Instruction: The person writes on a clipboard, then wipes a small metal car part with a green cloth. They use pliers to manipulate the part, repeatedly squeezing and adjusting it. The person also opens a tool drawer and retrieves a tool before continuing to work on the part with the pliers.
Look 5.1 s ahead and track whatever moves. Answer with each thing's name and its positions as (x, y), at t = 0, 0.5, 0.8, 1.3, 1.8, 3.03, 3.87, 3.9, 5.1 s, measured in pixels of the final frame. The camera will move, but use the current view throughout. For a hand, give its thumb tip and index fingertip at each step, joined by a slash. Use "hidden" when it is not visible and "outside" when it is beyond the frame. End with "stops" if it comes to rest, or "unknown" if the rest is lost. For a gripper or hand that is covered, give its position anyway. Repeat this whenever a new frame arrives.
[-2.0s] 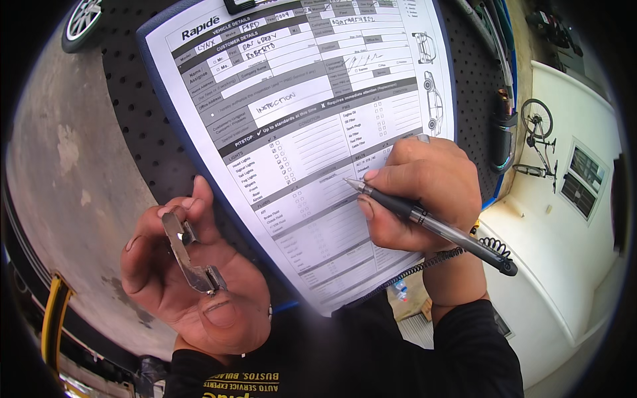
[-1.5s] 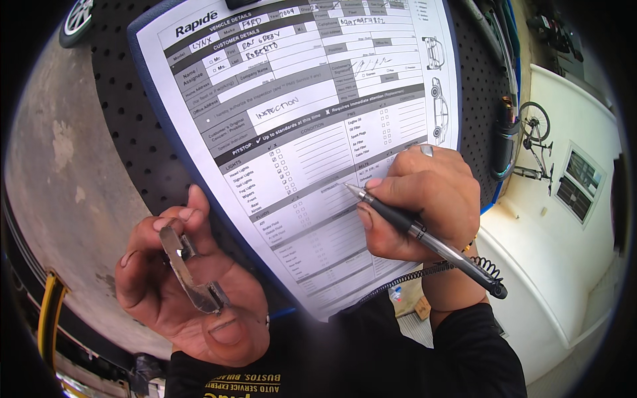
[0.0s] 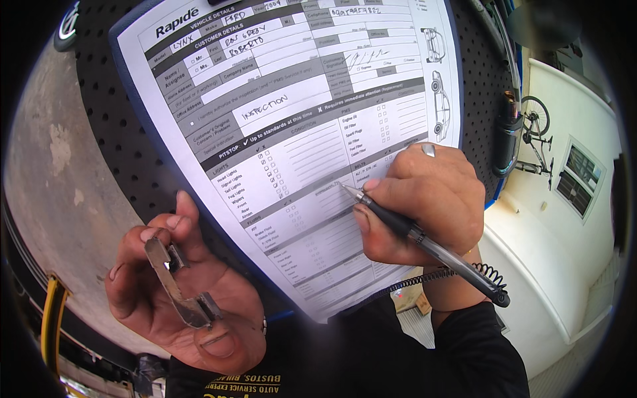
black and silver pen: (420, 238) (420, 241) (418, 243) (422, 239) (423, 244) (453, 267) (455, 267) (455, 266) (475, 200)
small metal brake clip: (179, 286) (180, 290) (181, 289) (179, 285) (174, 283) (193, 200) (279, 314) (281, 315) (223, 322)
left hand: (217, 375)/(119, 269) (220, 377)/(121, 272) (220, 377)/(122, 269) (219, 373)/(116, 266) (208, 370)/(112, 260) (219, 227)/(151, 213) (283, 330)/(239, 306) (285, 332)/(242, 309) (234, 336)/(188, 325)
right hand: (366, 201)/(382, 196) (366, 202)/(383, 200) (360, 205)/(379, 196) (367, 198)/(384, 195) (368, 196)/(385, 193) (429, 256)/(461, 226) (445, 248)/(458, 231) (445, 248)/(458, 231) (488, 186)/(496, 171)

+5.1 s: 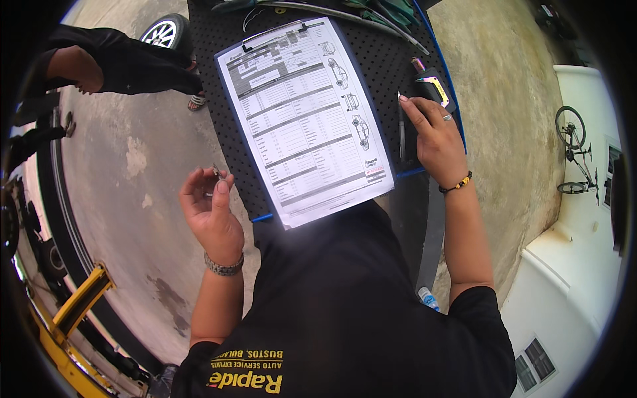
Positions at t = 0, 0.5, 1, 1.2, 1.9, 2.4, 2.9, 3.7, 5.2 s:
small metal brake clip: (218, 174) (167, 209) (159, 222) (153, 221) (175, 261) (171, 277) (169, 229) (113, 283) hidden
green cloth: (396, 12) (396, 12) (396, 12) (396, 12) outside outside outside (170, 205) (232, 234)
blue-handled needle-nose pliers: hidden (377, 2) (377, 2) (377, 2) (385, 11) (389, 16) (385, 77) stops
left hand: (220, 185)/(202, 169) (180, 219)/(150, 213) (177, 225)/(138, 234) (172, 224)/(133, 236) (187, 262)/(161, 277) (184, 280)/(158, 288) (181, 234)/(154, 237) (140, 276)/(95, 300) (229, 248)/(184, 249)

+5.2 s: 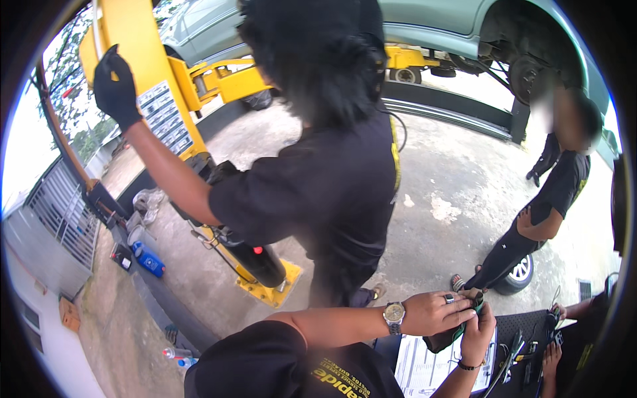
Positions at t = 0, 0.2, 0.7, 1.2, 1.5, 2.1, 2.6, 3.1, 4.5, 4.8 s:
small metal brake clip: hidden hidden hidden (445, 397) outside outside hidden hidden outside outside
green cloth: (453, 323) (471, 324) (502, 362) outside outside outside outside outside outside outside
left hand: (452, 321)/(471, 309) (464, 325)/(485, 314) (484, 365)/(504, 360) (430, 394)/outside outside outside outside outside outside outside
right hand: (471, 312)/(469, 301) (489, 311)/(486, 314) (509, 366)/(509, 355) outside outside outside outside outside outside outside

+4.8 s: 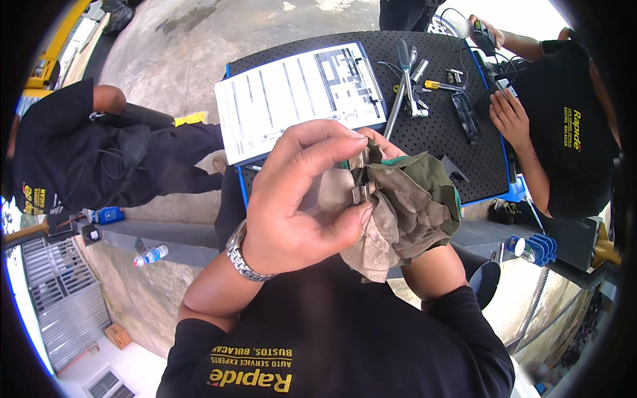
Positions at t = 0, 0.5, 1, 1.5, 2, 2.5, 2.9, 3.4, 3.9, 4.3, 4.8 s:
small metal brake clip: (359, 179) (342, 191) (341, 196) (331, 197) (321, 199) (312, 200) (297, 221) (304, 189) (311, 162) (329, 175) (327, 172)
green cloth: (398, 211) (380, 218) (366, 215) (343, 177) (347, 173) (424, 190) (357, 188) (356, 201) (361, 186) (341, 183) (369, 178)
left hand: (357, 206)/(353, 134) (345, 208)/(340, 157) (345, 218)/(327, 163) (349, 241)/(314, 207) (325, 257)/(323, 289) (318, 232)/(298, 182) (318, 251)/(268, 207) (338, 220)/(312, 182) (294, 185)/(274, 182) (327, 196)/(310, 163) (311, 193)/(307, 173)
right hand: (380, 151)/(358, 144) (361, 160)/(350, 163) (344, 177)/(340, 166) (347, 211)/(361, 206) (344, 234)/(346, 228) (443, 235)/(473, 207) (366, 166)/(357, 134) (350, 174)/(338, 162) (366, 150)/(346, 127) (350, 174)/(346, 146) (400, 174)/(396, 145)

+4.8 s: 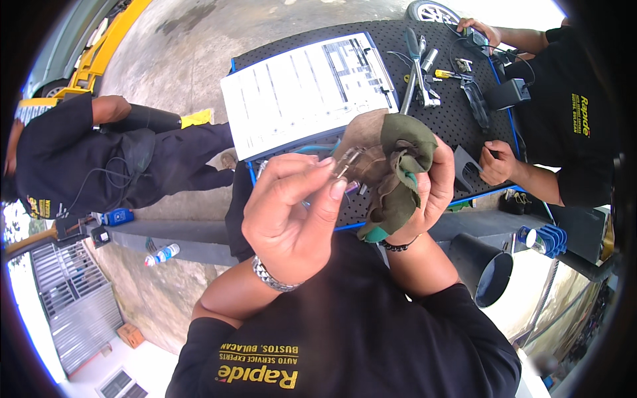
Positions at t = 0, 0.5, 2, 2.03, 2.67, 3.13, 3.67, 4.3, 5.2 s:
small metal brake clip: (345, 164) (339, 157) (343, 166) (342, 168) (336, 194) (334, 157) (321, 172) (324, 157) (320, 163)
green cloth: (388, 169) (351, 182) (352, 182) (349, 182) (370, 202) (345, 174) (333, 183) (388, 155) (328, 184)
left hand: (329, 186)/(325, 165) (325, 179)/(322, 165) (332, 204)/(324, 179) (332, 205)/(324, 180) (332, 202)/(326, 190) (313, 181)/(311, 170) (309, 189)/(306, 181) (300, 168)/(304, 158) (309, 170)/(309, 162)
right hand: (419, 165)/(414, 135) (348, 170)/(353, 140) (353, 184)/(355, 144) (351, 184)/(354, 146) (388, 199)/(387, 147) (362, 161)/(375, 130) (332, 180)/(341, 150) (412, 138)/(404, 111) (324, 180)/(336, 158)

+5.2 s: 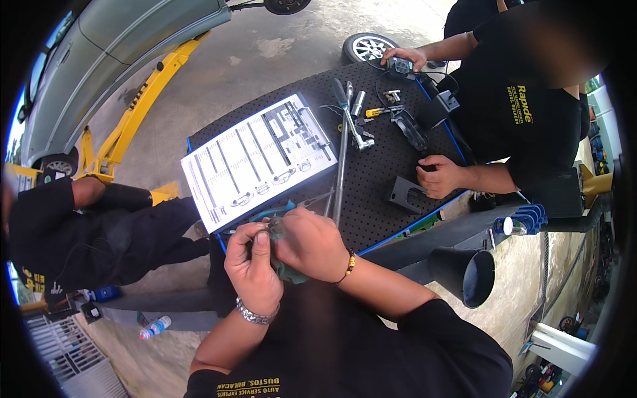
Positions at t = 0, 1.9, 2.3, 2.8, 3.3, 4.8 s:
small metal brake clip: (272, 228) (235, 257) (231, 263) (245, 267) (246, 291) (257, 314)
green cloth: (282, 244) (348, 208) stops
blue-handled needle-nose pliers: hidden (290, 211) (289, 221) (375, 219) (362, 275) (349, 262)
left hand: (264, 236)/(262, 229) (217, 267)/(215, 259) (216, 274)/(216, 266) (235, 275)/(229, 254) (251, 290)/(236, 265) (261, 312)/(249, 293)
right hand: (279, 241)/(283, 221) (325, 205)/(316, 194) (320, 214)/(318, 204) (401, 188)/(387, 192) (369, 299)/(348, 251) (354, 247)/(376, 237)

